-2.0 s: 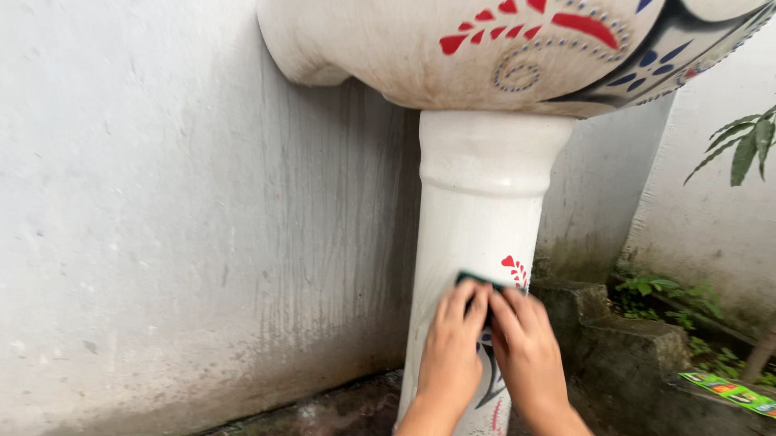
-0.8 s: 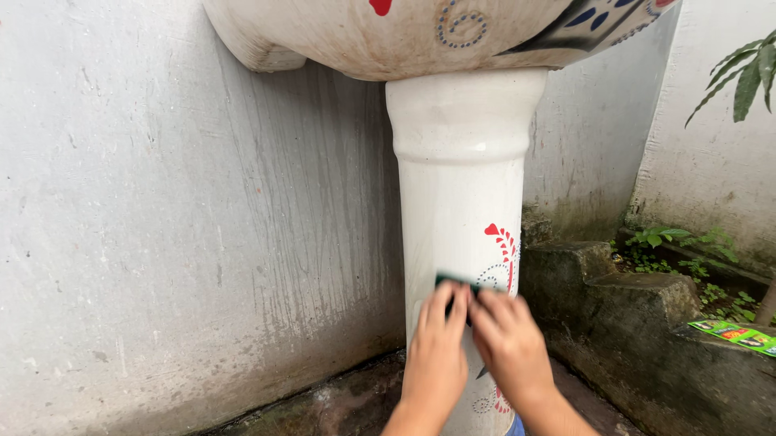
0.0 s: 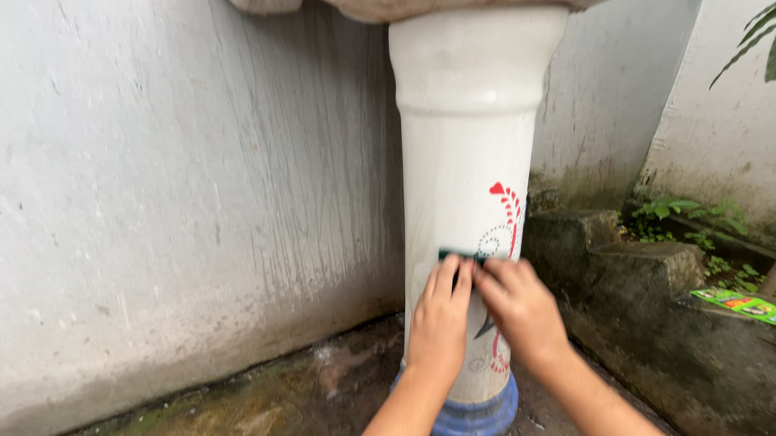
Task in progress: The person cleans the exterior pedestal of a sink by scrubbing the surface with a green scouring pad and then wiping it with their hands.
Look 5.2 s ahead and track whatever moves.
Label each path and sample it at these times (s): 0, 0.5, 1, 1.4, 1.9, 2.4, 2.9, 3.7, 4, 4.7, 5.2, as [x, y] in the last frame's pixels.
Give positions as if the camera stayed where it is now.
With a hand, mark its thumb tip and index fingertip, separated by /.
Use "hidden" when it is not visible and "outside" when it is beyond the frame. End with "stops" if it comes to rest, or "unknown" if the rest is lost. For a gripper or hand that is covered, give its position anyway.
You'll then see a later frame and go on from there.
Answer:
green scouring pad: [467, 266] [480, 278] [484, 276] [479, 262] [465, 297] [460, 321] [468, 265] [470, 263] [465, 307] [461, 305] [470, 284]
left hand: [455, 302]/[467, 258] [478, 315]/[486, 282] [477, 312]/[484, 275] [456, 299]/[465, 262] [449, 333]/[459, 293] [449, 368]/[454, 317] [457, 316]/[456, 264] [466, 315]/[468, 265] [464, 353]/[463, 301] [454, 356]/[451, 299] [461, 330]/[464, 280]
right hand: [494, 294]/[478, 264] [492, 314]/[495, 290] [495, 299]/[500, 273] [493, 291]/[490, 267] [482, 332]/[470, 298] [478, 345]/[462, 321] [481, 302]/[474, 269] [487, 295]/[480, 266] [484, 339]/[469, 303] [476, 339]/[461, 306] [483, 316]/[473, 285]

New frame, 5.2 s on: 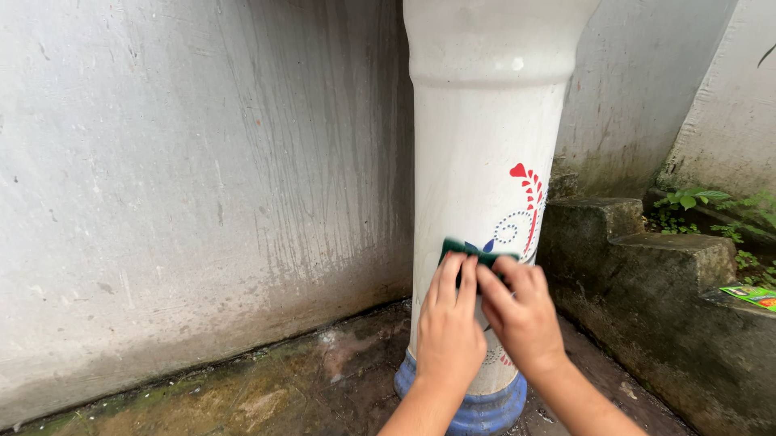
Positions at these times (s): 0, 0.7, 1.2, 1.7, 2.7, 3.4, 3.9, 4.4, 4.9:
green scouring pad: [477, 262] [481, 262] [495, 225] [491, 235] [493, 235] [490, 224] [494, 229] [499, 225] [495, 223]
left hand: [465, 309]/[470, 258] [459, 304]/[472, 258] [478, 262]/[486, 218] [477, 277]/[485, 231] [481, 279]/[488, 235] [478, 264]/[488, 219] [473, 269]/[492, 219] [470, 269]/[496, 215] [464, 268]/[493, 216]
right hand: [489, 296]/[480, 263] [491, 294]/[484, 264] [508, 254]/[503, 225] [507, 266]/[501, 235] [502, 267]/[502, 240] [504, 255]/[500, 224] stops

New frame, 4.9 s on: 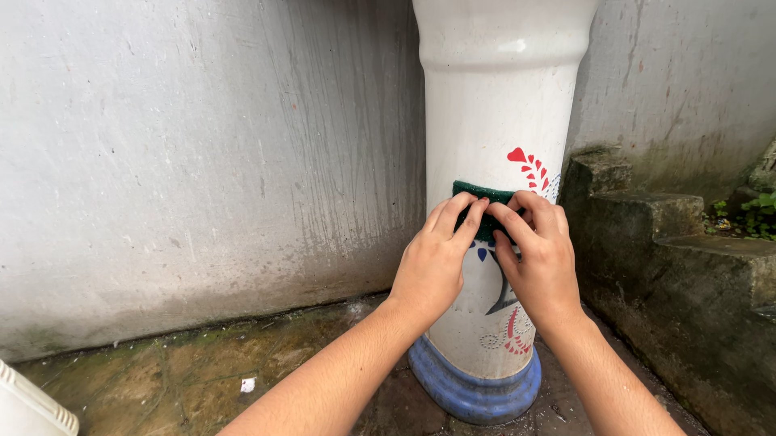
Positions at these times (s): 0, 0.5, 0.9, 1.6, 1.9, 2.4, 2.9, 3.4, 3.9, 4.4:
green scouring pad: [485, 207] [476, 259] [476, 259] [483, 260] [467, 278] [479, 242] [464, 262] [449, 294] [465, 246] [482, 216]
left hand: [451, 250]/[481, 199] [445, 293]/[468, 255] [458, 303]/[471, 254] [459, 307]/[473, 253] [442, 316]/[461, 270] [461, 290]/[464, 234] [466, 297]/[455, 251] [456, 323]/[440, 281] [449, 283]/[456, 236] [466, 251]/[472, 207]
right hand: [499, 237]/[493, 205] [489, 293]/[482, 264] [494, 290]/[484, 260] [498, 289]/[490, 262] [485, 300]/[482, 276] [497, 267]/[493, 241] [482, 284]/[474, 257] [461, 330]/[454, 293] [484, 274]/[472, 243] [487, 238]/[498, 208]

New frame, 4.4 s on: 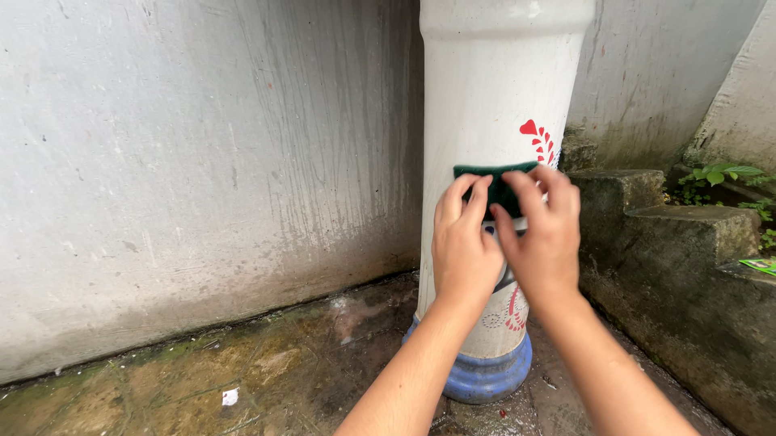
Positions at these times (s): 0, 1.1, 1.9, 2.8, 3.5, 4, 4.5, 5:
green scouring pad: [496, 189] [476, 271] [481, 283] [504, 282] [517, 242] [492, 287] [494, 229] [480, 227]
left hand: [480, 226]/[486, 180] [474, 279]/[459, 269] [476, 287]/[463, 285] [502, 309]/[497, 280] [494, 295]/[512, 260] [469, 343]/[484, 300] [469, 291]/[485, 250] [474, 292]/[480, 244]
right hand: [500, 212]/[512, 179] [483, 289]/[496, 266] [490, 302]/[500, 277] [505, 301]/[520, 275] [508, 271]/[535, 235] [479, 321]/[502, 275] [486, 269]/[495, 221] [480, 269]/[487, 224]

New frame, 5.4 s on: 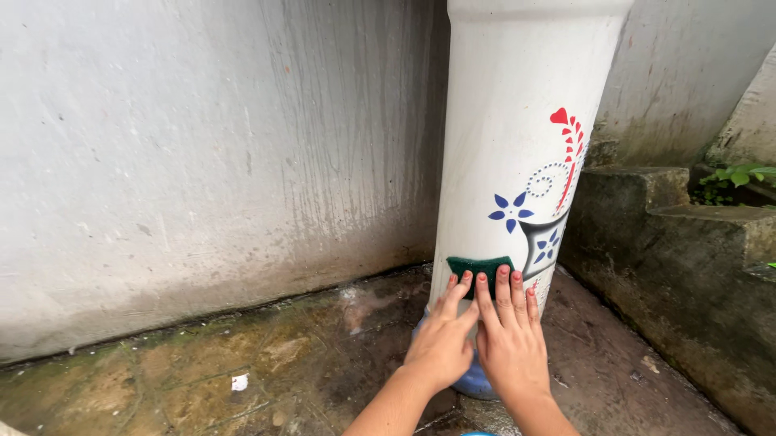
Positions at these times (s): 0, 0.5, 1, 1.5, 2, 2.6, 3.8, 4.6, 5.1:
green scouring pad: [480, 272] [477, 213] [453, 208] [442, 260] [439, 227] [447, 205] [462, 223] [429, 190] [438, 232]
left hand: [462, 335]/[483, 286] [476, 272]/[487, 238] [458, 249]/[461, 215] [443, 266]/[453, 265] [414, 232]/[427, 231] [414, 200]/[443, 207] [448, 222]/[455, 221] [418, 198]/[421, 189] [436, 239]/[438, 226]
right hand: [486, 316]/[484, 270] [489, 257]/[487, 208] [463, 250]/[465, 204] [454, 303]/[444, 256] [452, 272]/[436, 231] [454, 261]/[444, 214] [489, 271]/[464, 238] [459, 253]/[446, 205] [461, 286]/[448, 243]

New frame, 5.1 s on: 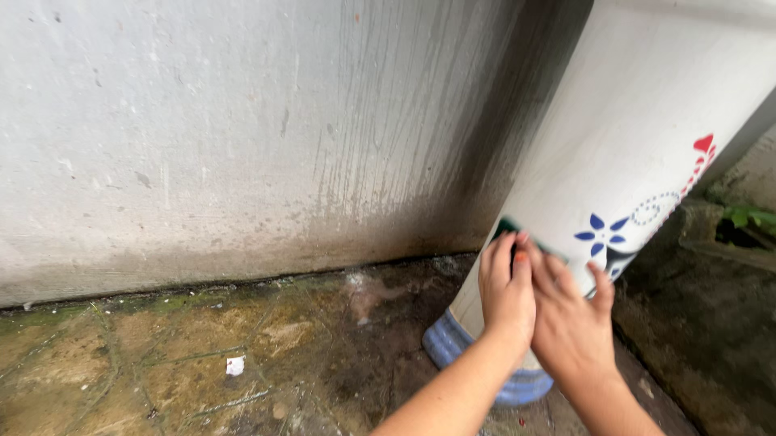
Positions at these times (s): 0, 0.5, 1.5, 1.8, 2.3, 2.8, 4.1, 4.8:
green scouring pad: [518, 241] [491, 284] [524, 202] [493, 294] [525, 265] [544, 273] [528, 272] [533, 264]
left hand: [522, 251]/[516, 234] [489, 291]/[485, 282] [529, 222]/[531, 206] [488, 296]/[489, 295] [538, 287]/[511, 255] [566, 296]/[533, 258] [549, 301]/[530, 272] [559, 291]/[530, 257]
right hand: [536, 307]/[526, 255] [504, 343]/[496, 305] [520, 266]/[524, 212] [503, 351]/[489, 304] [528, 323]/[512, 275] [539, 329]/[534, 279] [539, 326]/[524, 273] [529, 316]/[528, 265]

